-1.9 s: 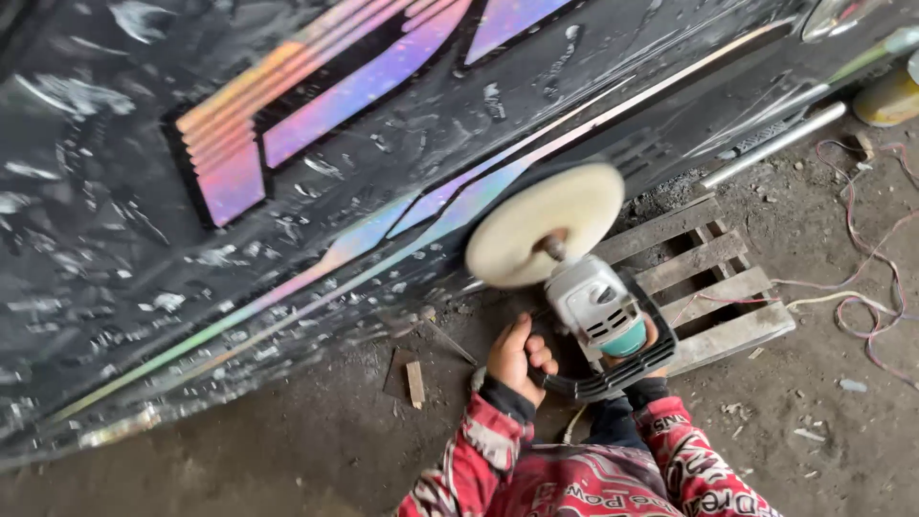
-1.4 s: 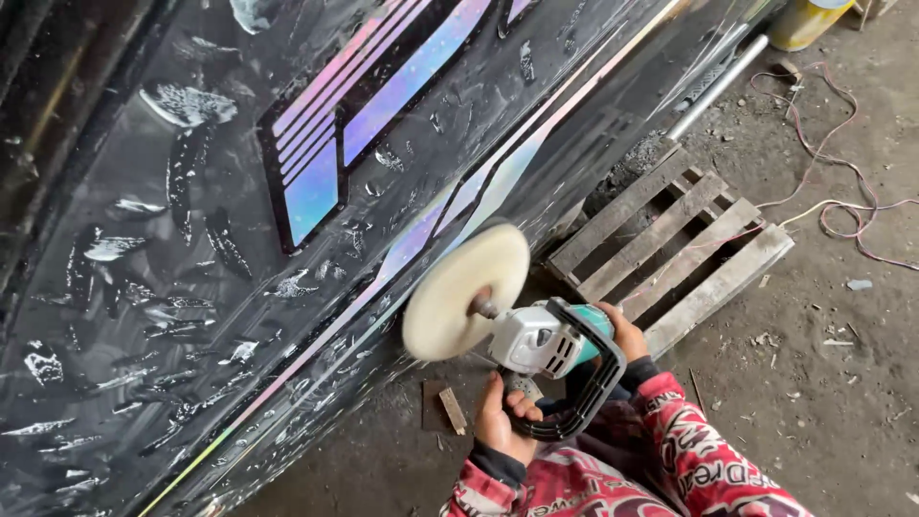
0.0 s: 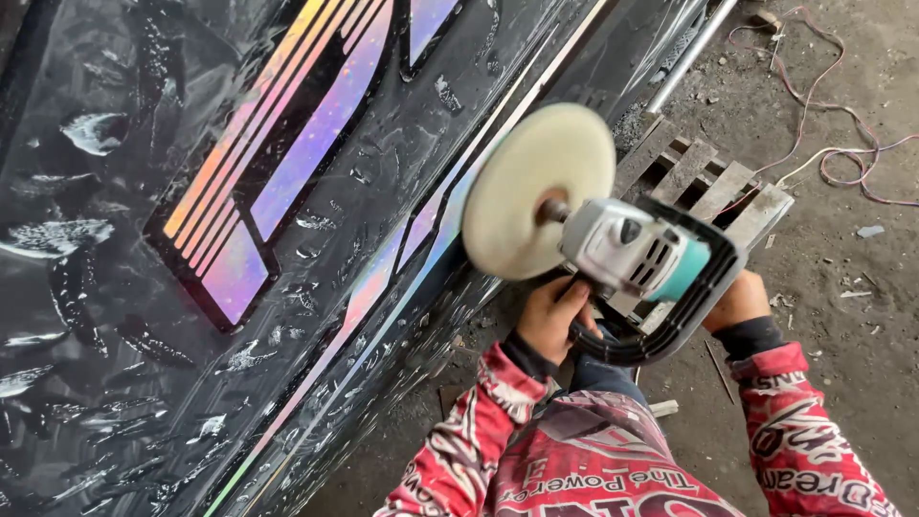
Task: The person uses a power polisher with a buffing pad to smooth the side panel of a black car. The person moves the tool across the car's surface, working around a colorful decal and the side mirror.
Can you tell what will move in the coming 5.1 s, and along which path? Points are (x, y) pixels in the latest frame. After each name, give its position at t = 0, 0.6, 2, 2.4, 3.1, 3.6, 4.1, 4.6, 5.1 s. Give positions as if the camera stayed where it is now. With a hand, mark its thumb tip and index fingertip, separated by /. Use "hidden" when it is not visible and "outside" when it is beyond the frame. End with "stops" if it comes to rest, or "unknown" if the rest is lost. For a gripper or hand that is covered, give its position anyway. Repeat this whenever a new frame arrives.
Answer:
teal and silver power polisher with buffing pad: (615, 246) (589, 282) (601, 236) (553, 311) (569, 271) (541, 312) (534, 314) (552, 291) (521, 329)
left hand: (582, 287)/(589, 300) (567, 323)/(579, 331) (609, 289)/(605, 277) (568, 390)/(564, 371) (590, 331)/(585, 328) (581, 385)/(574, 374) (574, 390)/(573, 365) (567, 362)/(561, 358) (561, 395)/(547, 395)
right hand: (685, 293)/(691, 267) (667, 310)/(673, 263) (542, 358)/(543, 330) (539, 340)/(528, 322) (519, 351)/(508, 337) (495, 362)/(483, 348) (475, 348)/(465, 335) (559, 307)/(542, 296) (539, 352)/(559, 314)

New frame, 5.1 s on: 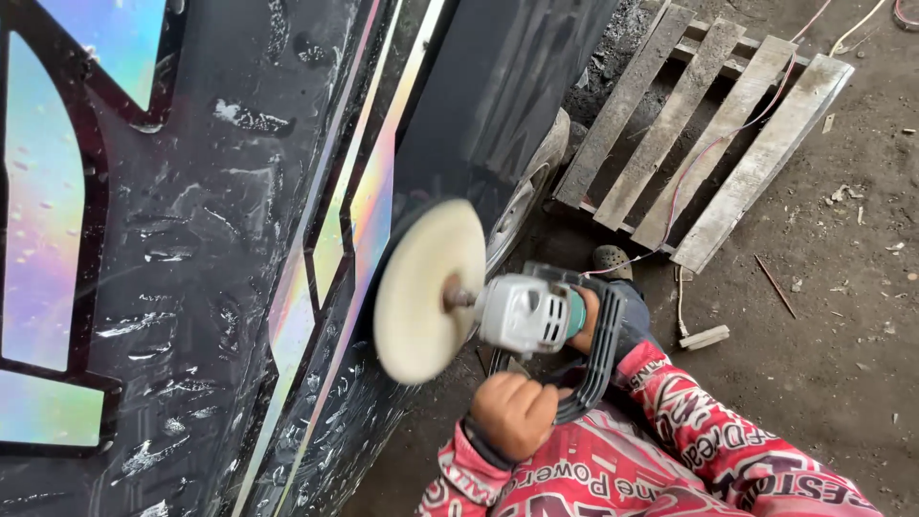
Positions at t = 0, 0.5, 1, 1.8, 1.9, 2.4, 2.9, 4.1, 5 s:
teal and silver power polisher with buffing pad: (523, 313) (592, 231) (536, 316) (589, 255) (564, 275) (524, 310) (587, 201) (620, 109) (554, 241)
left hand: (561, 399)/(545, 401) (602, 327)/(581, 321) (573, 401)/(560, 398) (598, 388)/(569, 374) (583, 400)/(554, 393) (538, 430)/(518, 419) (605, 334)/(575, 325) (707, 141)/(673, 119) (607, 321)/(584, 301)
right hand: (554, 324)/(572, 279) (593, 268)/(613, 235) (581, 311)/(605, 260) (612, 290)/(640, 250) (596, 302)/(620, 259) (548, 337)/(567, 291) (629, 229)/(600, 215) (603, 276)/(601, 246) (527, 355)/(518, 328)

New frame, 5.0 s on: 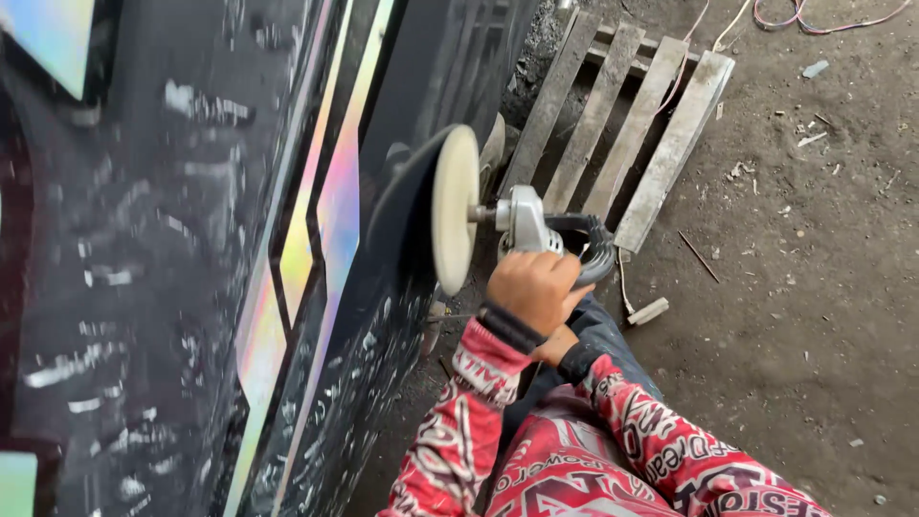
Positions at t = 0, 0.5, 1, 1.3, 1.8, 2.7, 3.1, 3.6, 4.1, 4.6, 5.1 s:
teal and silver power polisher with buffing pad: (527, 230) (500, 308) (543, 221) (559, 190) (544, 206) (507, 287) (528, 214) (484, 327) (499, 310) (482, 347) (490, 285)
left hand: (590, 294)/(567, 277) (571, 371)/(542, 365) (602, 276)/(576, 262) (624, 222)/(600, 208) (603, 254)/(580, 239) (538, 340)/(524, 336) (568, 261)/(555, 249) (519, 389)/(507, 381) (525, 368)/(512, 360) (515, 407)/(506, 402) (502, 350)/(494, 348)
right hand: (508, 348)/(496, 323) (506, 355)/(494, 336) (540, 351)/(532, 318) (560, 333)/(549, 307) (515, 328)/(515, 281) (523, 384)/(516, 360) (531, 336)/(524, 296) (499, 407)/(493, 380) (507, 405)/(517, 361) (509, 398)/(500, 382) (503, 349)/(517, 317)

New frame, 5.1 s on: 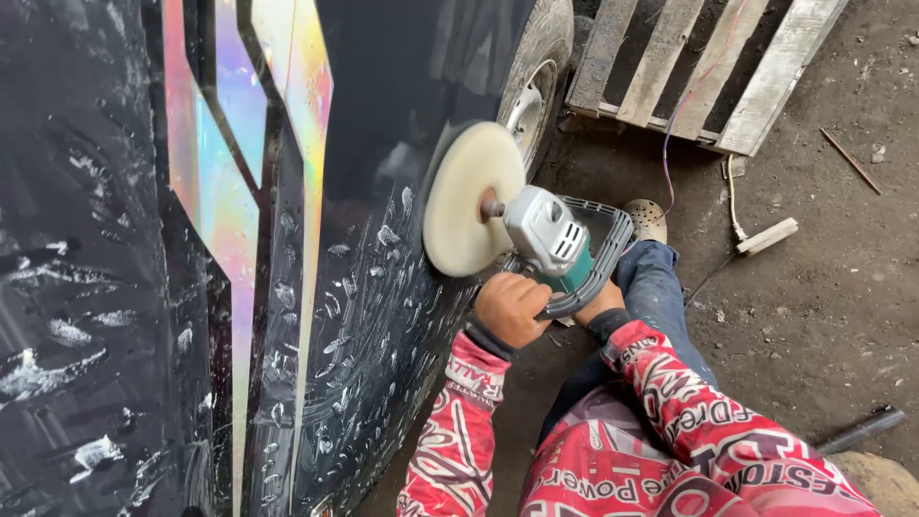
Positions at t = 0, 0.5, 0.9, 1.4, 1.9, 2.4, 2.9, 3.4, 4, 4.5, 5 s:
teal and silver power polisher with buffing pad: (546, 230) (536, 277) (555, 212) (523, 293) (547, 231) (529, 279) (550, 232) (528, 275) (549, 264) (591, 238) (623, 181)
left hand: (553, 302)/(543, 300) (557, 356)/(549, 344) (556, 296)/(549, 289) (552, 378)/(555, 352) (551, 317)/(557, 300) (550, 366)/(557, 344) (563, 322)/(565, 302) (550, 363)/(550, 350) (576, 362)/(567, 355) (614, 340)/(598, 347) (651, 275)/(633, 280)
right hand: (560, 295)/(577, 262) (586, 302)/(599, 262) (587, 257)/(611, 229) (588, 302)/(588, 260) (576, 275)/(591, 244) (579, 288)/(574, 258) (577, 266)/(578, 247) (574, 289)/(579, 251) (585, 292)/(584, 256) (615, 271)/(624, 226) (621, 256)/(622, 230)

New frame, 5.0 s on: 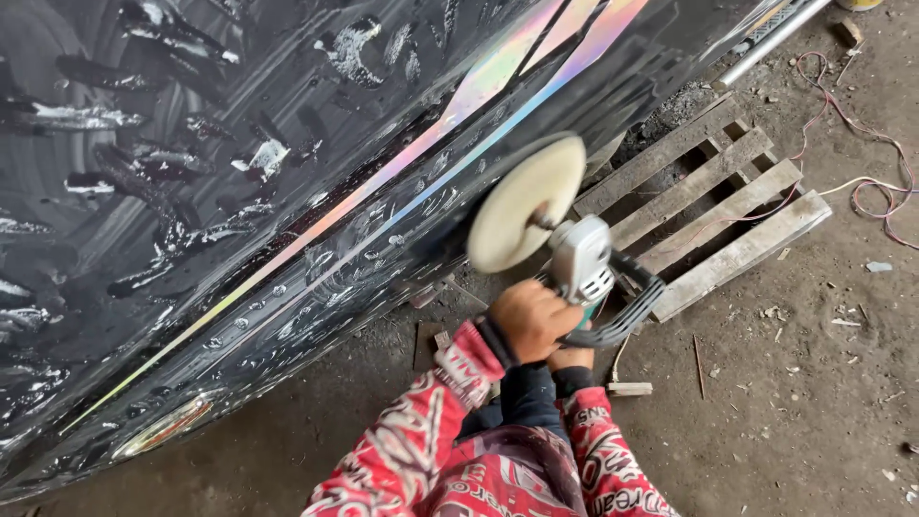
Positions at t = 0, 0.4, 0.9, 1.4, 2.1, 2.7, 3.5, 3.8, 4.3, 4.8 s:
teal and silver power polisher with buffing pad: (583, 261) (501, 322) (611, 249) (483, 327) (563, 249) (488, 303) (446, 319) (485, 296) (617, 208) (453, 311)
left hand: (580, 326)/(567, 323) (508, 403)/(488, 404) (582, 326)/(578, 309) (488, 412)/(457, 417) (528, 342)/(514, 324) (478, 396)/(452, 390) (444, 413)/(410, 413) (468, 392)/(441, 383) (588, 308)/(570, 285) (441, 412)/(409, 408)
right hand: (541, 326)/(551, 308) (512, 359)/(532, 325) (563, 322)/(578, 306) (512, 347)/(530, 314) (535, 309)/(553, 287) (526, 327)/(554, 292) (502, 333)/(517, 296) (535, 320)/(549, 290) (573, 299)/(586, 281) (480, 343)/(513, 305)

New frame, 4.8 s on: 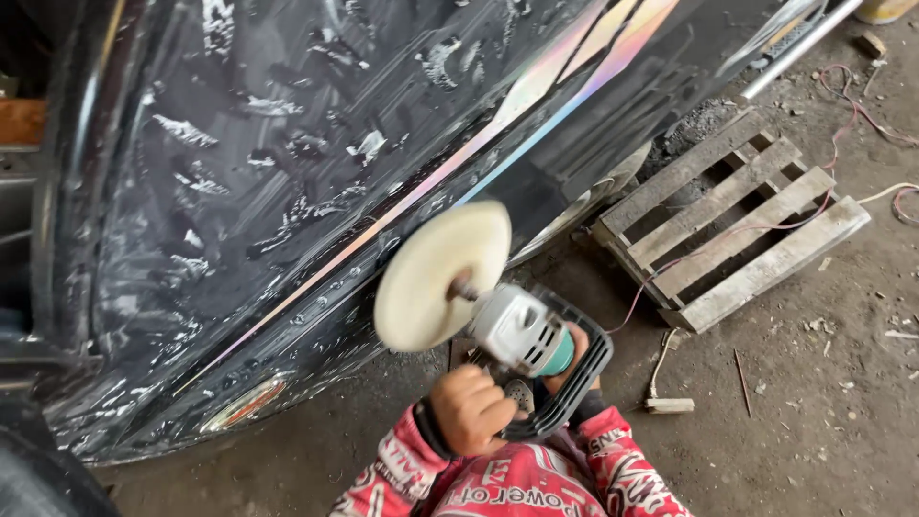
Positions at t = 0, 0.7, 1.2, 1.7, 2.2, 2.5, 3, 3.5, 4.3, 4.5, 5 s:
teal and silver power polisher with buffing pad: (515, 329) (583, 292) (461, 378) (562, 317) (450, 374) (456, 370) (522, 329) (488, 354) (585, 290) (559, 311) (625, 257)
left hand: (523, 424)/(493, 420) (557, 373)/(551, 369) (476, 450)/(483, 442) (532, 392)/(534, 391) (460, 450)/(458, 446) (463, 448)/(473, 435) (505, 409)/(509, 406) (495, 429)/(485, 429) (597, 359)/(579, 362) (569, 383)/(568, 371) (627, 329)/(619, 321)
right hand: (535, 362)/(566, 324) (593, 335)/(627, 306) (534, 364)/(551, 323) (590, 356)/(615, 327) (526, 365)/(540, 326) (539, 360)/(553, 321) (556, 349)/(574, 317) (536, 360)/(550, 321) (597, 328)/(571, 308) (546, 352)/(574, 313) (579, 320)/(598, 282)

